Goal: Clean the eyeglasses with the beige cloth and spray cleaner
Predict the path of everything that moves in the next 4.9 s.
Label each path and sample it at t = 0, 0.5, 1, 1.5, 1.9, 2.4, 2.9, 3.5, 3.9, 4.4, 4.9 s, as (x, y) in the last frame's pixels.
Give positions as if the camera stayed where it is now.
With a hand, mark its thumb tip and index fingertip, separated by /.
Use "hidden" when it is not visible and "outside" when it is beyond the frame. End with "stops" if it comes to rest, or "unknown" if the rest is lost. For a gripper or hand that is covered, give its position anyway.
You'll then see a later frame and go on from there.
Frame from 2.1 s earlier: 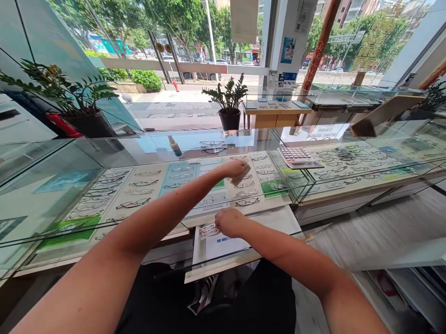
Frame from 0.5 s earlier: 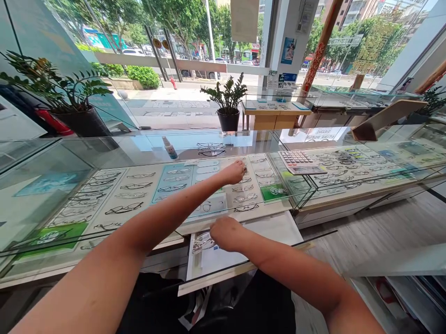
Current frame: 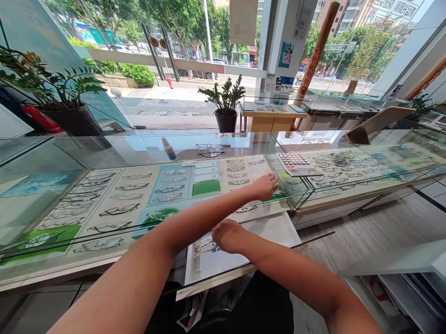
beige cloth: (270, 190) (193, 185) (22, 223) outside outside (1, 224) (3, 222) (8, 221) (6, 224) (36, 214) (117, 226)
thin metal-frame eyeglasses: (205, 245) (207, 246) (208, 237) (204, 208) (203, 208) (205, 190) (200, 189) (205, 188) stops
left hand: (276, 185)/(276, 177) (212, 189)/(214, 180) (78, 213)/(88, 202) (71, 217)/(84, 200) (70, 216)/(82, 201) (70, 216)/(83, 202) (68, 215)/(83, 204) (69, 214)/(84, 205) (73, 215)/(85, 205) (54, 207)/(70, 202) (139, 195)/(161, 193)
right hand: (223, 245)/(220, 244) (221, 242)/(220, 244) (219, 229)/(219, 234) (212, 207)/(213, 208) (210, 210)/(212, 209) (209, 192)/(211, 195) (199, 193)/(206, 193) (187, 268)/(197, 266) (229, 169)/(237, 158) (186, 161)/(187, 162) (176, 208)/(181, 206)

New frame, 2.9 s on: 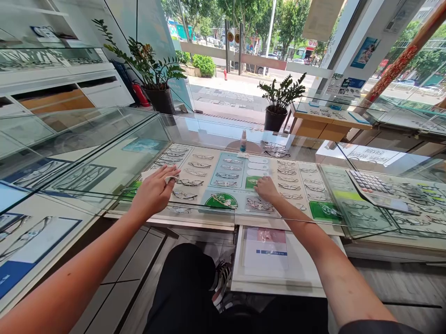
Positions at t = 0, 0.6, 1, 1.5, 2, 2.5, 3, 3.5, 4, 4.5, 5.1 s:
beige cloth: (149, 174) (151, 175) (151, 176) (169, 176) (260, 216) (311, 173) (341, 193) stops
dark-rimmed eyeglasses: (277, 153) (277, 153) (277, 153) (277, 153) (277, 153) (277, 153) (277, 153) (277, 153) (277, 153) (271, 153) (256, 210)
left hand: (174, 179)/(180, 172) (175, 179)/(179, 172) (177, 180)/(180, 172) (172, 171)/(175, 168) (240, 182)/(249, 183) (286, 170)/(286, 170) (248, 168)/(246, 169) (190, 164)/(187, 162) (177, 164)/(161, 160) (177, 165)/(161, 160) (188, 162)/(161, 159)
right hand: (254, 186)/(258, 188) (258, 262)/(264, 263) (295, 173)/(301, 163) (265, 156)/(262, 157) (277, 207)/(270, 204) (317, 159)/(316, 159) (288, 166)/(290, 158) (321, 191)/(321, 180) (289, 156)/(288, 153) (280, 156)/(277, 158) (263, 214)/(261, 216)

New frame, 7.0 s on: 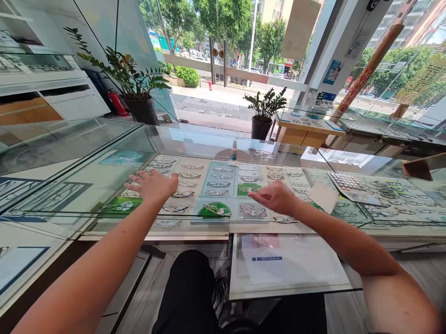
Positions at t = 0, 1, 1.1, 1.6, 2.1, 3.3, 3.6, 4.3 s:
thin wire-frame eyeglasses: (261, 155) (257, 154) (258, 152) (246, 270) (247, 210) (246, 167) (245, 167) (246, 172)
right hand: (249, 197)/(271, 205) (264, 154)/(261, 155) (264, 154)/(261, 154) (257, 265)/(246, 268) (254, 211)/(245, 207) (253, 171)/(249, 172) stops

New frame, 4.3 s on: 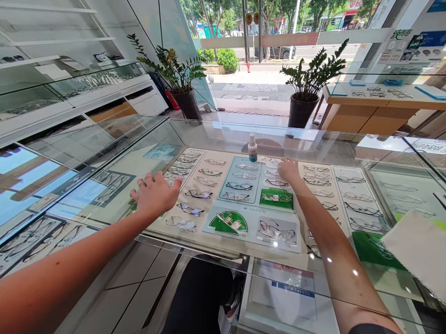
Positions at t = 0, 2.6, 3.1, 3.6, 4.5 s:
white drawer with portrait leaflet: hidden (154, 280) (154, 280) (154, 280) (185, 242)
right hand: (281, 168)/(279, 168) outside outside outside (264, 283)/(277, 253)

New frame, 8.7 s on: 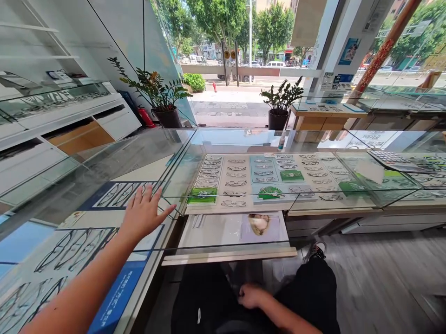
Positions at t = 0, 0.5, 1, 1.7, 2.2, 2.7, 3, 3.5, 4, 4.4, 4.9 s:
rose-gold eyeglasses: (270, 193) (270, 193) (267, 193) (256, 191) (262, 181) (267, 180) stops
bunch of metal-frame eyeglasses: (264, 171) (264, 171) (264, 171) (264, 171) (264, 171) (264, 171) (264, 171) (264, 171) (263, 168) (258, 188) (278, 214)
left hand: (175, 203)/(160, 188) (202, 221)/(196, 194) (202, 228)/(198, 201) (202, 228)/(200, 203) (200, 233)/(200, 233) (259, 201)/(252, 207) (262, 182)/(262, 179) (266, 178)/(266, 176) (263, 176)/(266, 173) (260, 191)/(266, 185) (273, 214)/(277, 212)
right hand: (233, 304)/(232, 310) (279, 213)/(275, 214) (273, 198)/(272, 199) (263, 194)/(257, 192) (269, 186)/(267, 186) (299, 165)/(307, 160) stops

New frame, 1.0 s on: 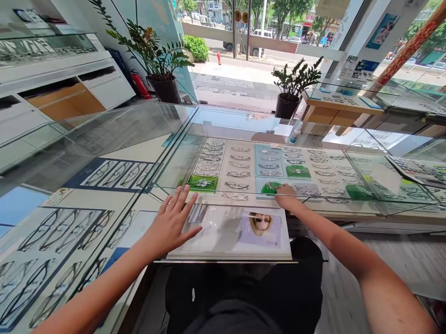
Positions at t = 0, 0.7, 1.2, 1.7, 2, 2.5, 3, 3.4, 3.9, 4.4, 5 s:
rose-gold eyeglasses: (272, 189) (267, 193) (272, 181) (278, 180) stops
bunch of metal-frame eyeglasses: (268, 164) (268, 164) (268, 164) (268, 164) (268, 164) (268, 164) (269, 162) (263, 183) (289, 222) (278, 155) (276, 158)
left hand: (202, 226)/(198, 195) (202, 225)/(200, 197) (199, 230)/(199, 229) (264, 198)/(255, 203) (267, 177)/(267, 174) (271, 172)/(270, 169) (268, 170)/(271, 167) (265, 187)/(272, 181) (285, 223)/(286, 218) (277, 156)/(273, 157) (276, 162)/(271, 161)
right hand: (278, 196)/(276, 196) (276, 199)/(268, 193) (280, 188)/(277, 186) (311, 165)/(320, 159) stops

